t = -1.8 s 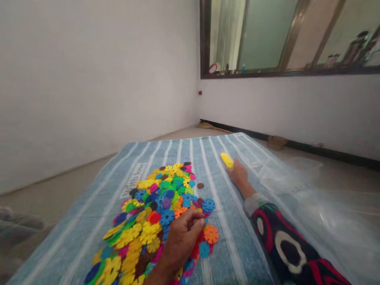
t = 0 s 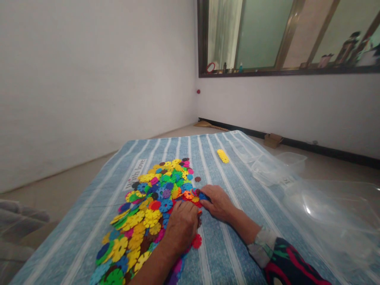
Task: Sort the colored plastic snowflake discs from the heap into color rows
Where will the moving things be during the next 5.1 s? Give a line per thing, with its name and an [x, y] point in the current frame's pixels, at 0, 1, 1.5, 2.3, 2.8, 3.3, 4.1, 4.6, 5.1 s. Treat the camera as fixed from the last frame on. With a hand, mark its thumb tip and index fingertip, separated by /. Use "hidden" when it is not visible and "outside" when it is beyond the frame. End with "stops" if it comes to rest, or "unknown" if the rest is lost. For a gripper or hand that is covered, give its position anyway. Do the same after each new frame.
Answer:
large orange snowflake disc: hidden hidden [195, 207] [195, 205] [189, 200] [193, 205] stops
left hand: [195, 214]/[198, 217] [195, 213]/[193, 216] [196, 208]/[190, 215] [197, 209]/[195, 214] [191, 201]/[193, 206] [195, 206]/[198, 206] [195, 206]/[197, 201] [195, 206]/[198, 204] [195, 206]/[198, 206]
right hand: [200, 202]/[199, 196] [200, 206]/[194, 205] [200, 204]/[195, 206] [200, 205]/[198, 208] [200, 205]/[198, 210] [197, 208]/[194, 207] [199, 205]/[197, 209] stops

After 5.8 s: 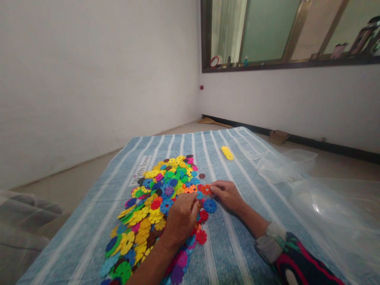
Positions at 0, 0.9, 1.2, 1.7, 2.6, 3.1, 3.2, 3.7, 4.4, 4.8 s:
large orange snowflake disc: [207, 190] [206, 187] [201, 185] stops
large yellow snowflake disc: hidden hidden hidden hidden [147, 173] [166, 165] [179, 169] [200, 173] [232, 157] [229, 157]
large yellow snowflake disc: hidden hidden hidden hidden hidden hidden hidden [191, 182] [196, 186] [198, 187]
left hand: [198, 201]/[200, 198] [195, 204]/[198, 205] [190, 200]/[194, 199] [148, 178]/[149, 181] [150, 178]/[150, 175] [175, 170]/[171, 169] [186, 173]/[182, 173] [198, 180]/[197, 182] [201, 185]/[202, 183] [201, 187]/[204, 187]
right hand: [211, 188]/[209, 193] [208, 177]/[208, 184] [204, 179]/[203, 183] [207, 180]/[206, 183] [207, 180]/[205, 183] [205, 178]/[204, 182] [203, 179]/[201, 180] [201, 180]/[198, 180] [232, 159]/[229, 161] [233, 159]/[230, 158]

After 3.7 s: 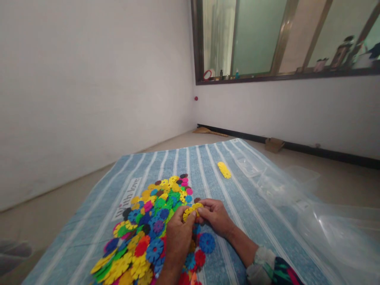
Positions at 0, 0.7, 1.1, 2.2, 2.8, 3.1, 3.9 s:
large yellow snowflake disc: [197, 207] [232, 178] [229, 176] stops
large yellow snowflake disc: [188, 213] [193, 217] stops
left hand: [196, 211]/[194, 211] [199, 216]/[201, 212] [199, 218]/[203, 216] [200, 220]/[204, 219] [200, 220]/[204, 221] [200, 220]/[204, 222] [199, 219]/[198, 207]
right hand: [198, 210]/[195, 210] [232, 180]/[229, 181] [232, 176]/[229, 175] [231, 178]/[233, 180] [231, 177]/[232, 179] [232, 178]/[231, 178] [202, 222]/[200, 226]

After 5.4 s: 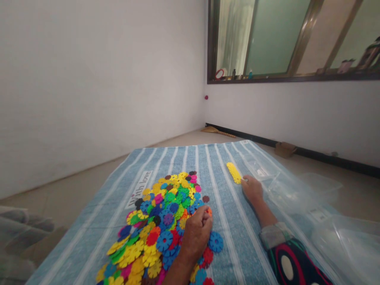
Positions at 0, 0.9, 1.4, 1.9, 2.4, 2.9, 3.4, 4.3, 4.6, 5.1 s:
large yellow snowflake disc: hidden hidden hidden hidden hidden hidden hidden [214, 190] [212, 184] [240, 178]
left hand: [209, 219]/[212, 211] [199, 204]/[202, 202] [188, 204]/[183, 204] [193, 194]/[192, 194] [187, 188]/[187, 190] [193, 183]/[193, 185] [195, 181]/[196, 182] [209, 190]/[210, 193] [206, 184]/[208, 187] [234, 176]/[237, 175]
right hand: [244, 181]/[243, 178] [217, 193]/[215, 196] [217, 193]/[215, 196] [217, 192]/[215, 195] [216, 192]/[214, 195] [216, 191]/[215, 195] [216, 192]/[215, 195] [216, 190]/[215, 192] [216, 190]/[216, 194] [212, 205]/[215, 206]

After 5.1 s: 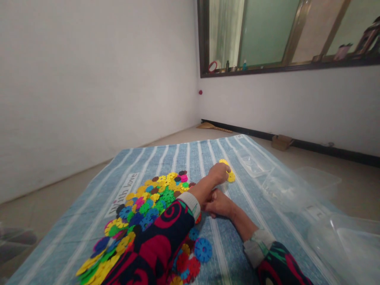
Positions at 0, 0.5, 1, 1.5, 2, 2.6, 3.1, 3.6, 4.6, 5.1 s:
left hand: [225, 175]/[230, 173] [226, 177]/[227, 177] [170, 182]/[174, 185] [177, 191]/[175, 194] [174, 196]/[176, 193] [168, 191]/[171, 189] [172, 192]/[172, 191] [170, 194]/[171, 192] [170, 190]/[172, 182] [177, 184]/[176, 183]

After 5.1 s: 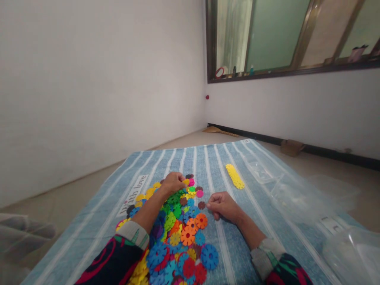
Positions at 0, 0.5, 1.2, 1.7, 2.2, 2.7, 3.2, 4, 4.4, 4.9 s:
small golden-yellow snowflake disc: [186, 182] [215, 183] hidden hidden hidden [222, 167] stops
left hand: [185, 186]/[184, 185] [212, 187]/[213, 183] [215, 185]/[217, 183] [213, 184]/[215, 183] [221, 170]/[223, 168] [221, 171]/[222, 168] [224, 171]/[223, 166] [222, 171]/[223, 170] stops

